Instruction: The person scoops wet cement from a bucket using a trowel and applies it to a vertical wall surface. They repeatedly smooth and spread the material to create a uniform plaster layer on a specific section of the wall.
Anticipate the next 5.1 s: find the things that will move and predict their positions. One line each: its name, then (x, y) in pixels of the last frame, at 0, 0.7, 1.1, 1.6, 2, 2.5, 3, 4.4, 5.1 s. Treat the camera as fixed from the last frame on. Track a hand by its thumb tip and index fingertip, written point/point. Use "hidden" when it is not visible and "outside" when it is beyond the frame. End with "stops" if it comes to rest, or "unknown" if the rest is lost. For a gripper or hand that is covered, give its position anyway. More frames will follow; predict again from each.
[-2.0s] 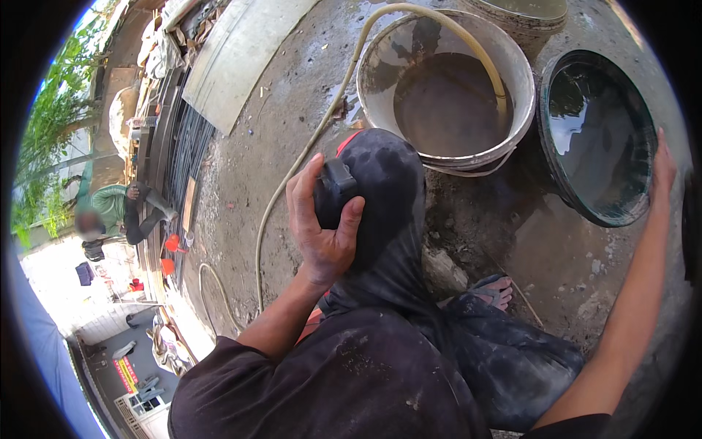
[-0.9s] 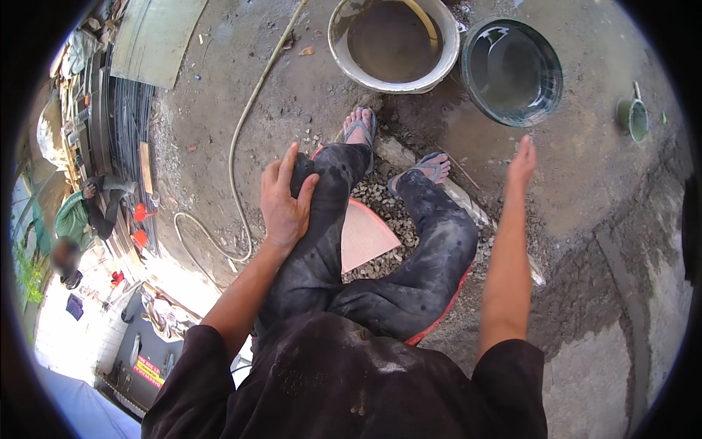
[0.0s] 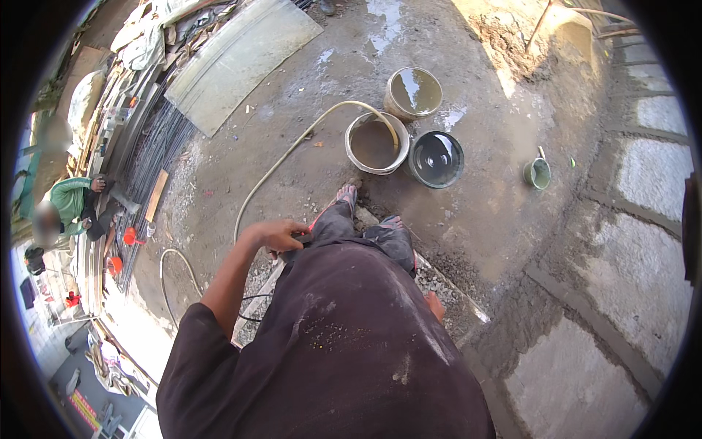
small black device: (294, 240) (294, 242) (320, 271) (315, 299) (292, 297) (290, 288) hidden hidden hidden
left hand: (299, 251)/(307, 239) (314, 243)/(320, 228) (333, 266)/(329, 251) (312, 277)/(319, 269) (287, 277)/(298, 275) (282, 269)/(285, 266) (241, 250)/(247, 245) (152, 223)/(167, 221) (154, 255)/(165, 249)
right hand: (432, 292)/(427, 292) (441, 288)/(438, 288) (474, 284)/(470, 285) (484, 237)/(482, 237) (442, 211)/(444, 210) (416, 144)/(419, 145) (357, 133)/(363, 136) (162, 109)/(171, 105) (133, 163)/(138, 158)

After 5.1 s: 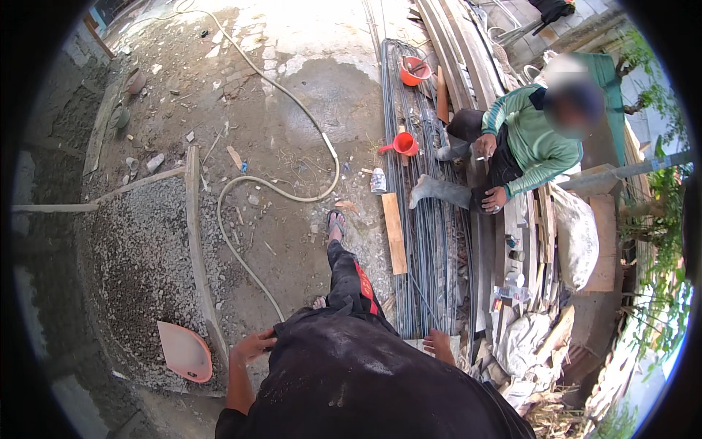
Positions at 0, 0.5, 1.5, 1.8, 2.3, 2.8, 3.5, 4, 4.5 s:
left hand: (277, 339)/(281, 330) (264, 283)/(265, 275) (221, 195)/(224, 194) (212, 162)/(214, 162) (185, 102)/(184, 113) (165, 88)/(166, 93) (147, 91)/(146, 95) (126, 124)/(127, 128) (69, 148)/(70, 155)
right hand: (431, 327)/(428, 330) (386, 136)/(384, 138) (348, 122)/(351, 127) (314, 86)/(318, 92) (279, 28)/(282, 33) (281, 45)/(284, 51) (159, 20)/(162, 21) (163, 68)/(166, 69) (94, 111)/(97, 113)

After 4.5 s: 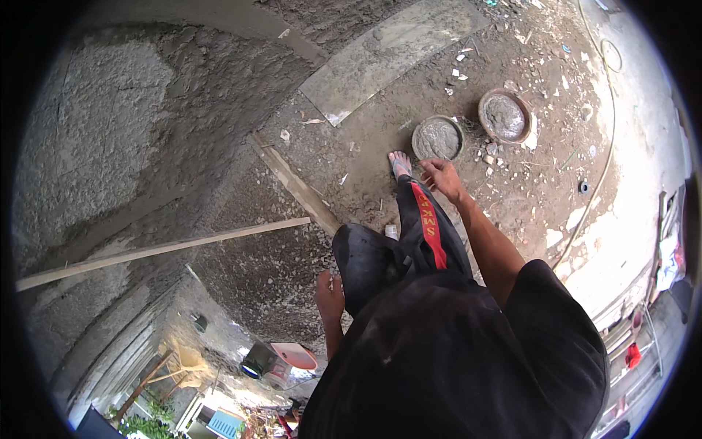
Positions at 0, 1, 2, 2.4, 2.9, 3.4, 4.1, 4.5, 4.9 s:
cement trowel with pale handle: (423, 205) (423, 205) (438, 143) (445, 145) (436, 146) (433, 144) (303, 38) (459, 148) (435, 148)
left hand: (342, 273)/(332, 266) (326, 133)/(335, 110) (293, 111)/(297, 95) (291, 107)/(295, 91) (290, 109)/(295, 94) (293, 109)/(293, 93) (271, 123)/(262, 107) (274, 128)/(263, 105) (280, 120)/(275, 95)
right hand: (432, 164)/(431, 167) (418, 210)/(407, 206) (431, 145)/(421, 150) (432, 156)/(424, 165) (424, 149)/(418, 158) (418, 154)/(415, 160) (297, 50)/(305, 54) (452, 167)/(454, 170) (419, 158)/(417, 164)

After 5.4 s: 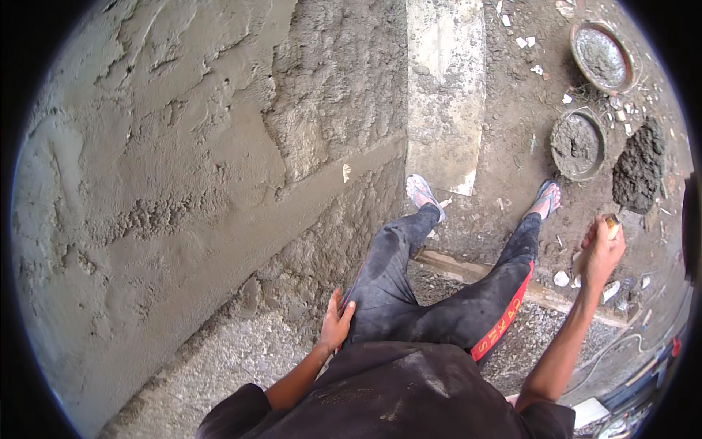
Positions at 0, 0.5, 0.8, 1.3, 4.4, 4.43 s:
cement trowel with pale handle: (630, 192) (412, 147) (604, 163) (570, 167) (584, 146) (581, 149)
left hand: (353, 303)/(336, 289) (358, 294)/(346, 285) (409, 306)/(389, 293) (419, 293)/(397, 278) (421, 301)/(404, 294) (424, 301)/(406, 293)
right hand: (595, 212)/(595, 218) (407, 210)/(423, 203) (608, 190)/(609, 190) (569, 191)/(571, 197) (579, 164)/(580, 165) (574, 167)/(577, 168)

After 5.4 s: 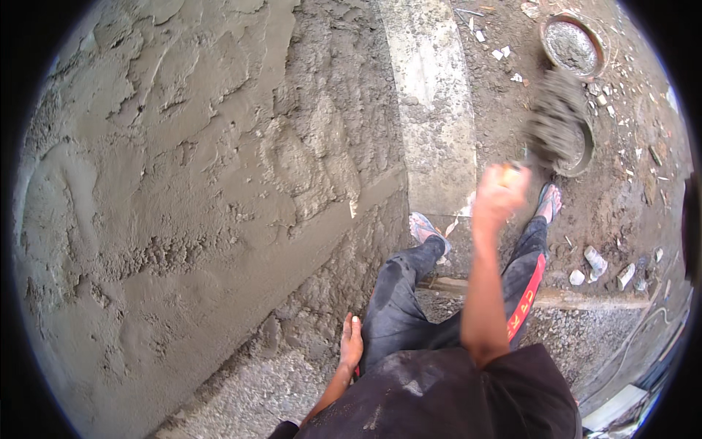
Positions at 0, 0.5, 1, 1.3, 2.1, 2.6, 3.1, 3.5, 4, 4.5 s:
cement trowel with pale handle: (540, 148) (465, 189) (368, 190) (344, 209) (368, 158) (310, 173) (348, 201) (359, 189) (371, 200) (343, 139)
left hand: (355, 318)/(350, 314) (397, 315)/(384, 310) (422, 308)/(398, 300) (413, 309)/(392, 300) (412, 302)/(389, 291) stops
right hand: (488, 168)/(496, 166) (465, 231)/(473, 219) (374, 210)/(378, 210) (350, 238)/(353, 238) (372, 177)/(375, 180) (320, 206)/(328, 208) (372, 228)/(377, 222) (369, 213)/(373, 210) (378, 237)/(385, 230) (348, 161)/(352, 162)

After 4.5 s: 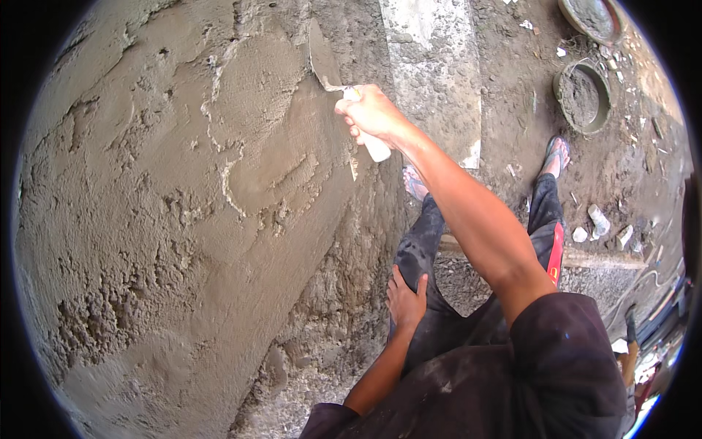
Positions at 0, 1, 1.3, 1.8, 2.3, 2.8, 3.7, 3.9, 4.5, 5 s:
cement trowel with pale handle: (326, 77) (587, 108) (571, 105) (583, 115) (602, 83) (547, 105) (583, 119) (605, 105) (439, 54) (584, 93)
left hand: (425, 277)/(393, 268) (468, 270)/(434, 262) (474, 260)/(442, 251) (476, 256)/(439, 246) (413, 289)/(382, 279) (429, 269)/(398, 264) (457, 250)/(413, 238) (444, 246)/(399, 234) (426, 236)/(391, 224) (462, 254)/(430, 244)
right hand: (335, 108)/(340, 108) (606, 128)/(605, 116) (567, 115)/(569, 123) (581, 130)/(581, 134) (562, 94)/(567, 97) (564, 150)/(572, 145) (578, 132)/(579, 140) (598, 123)/(599, 129) (435, 119)/(450, 107) (594, 115)/(595, 113)

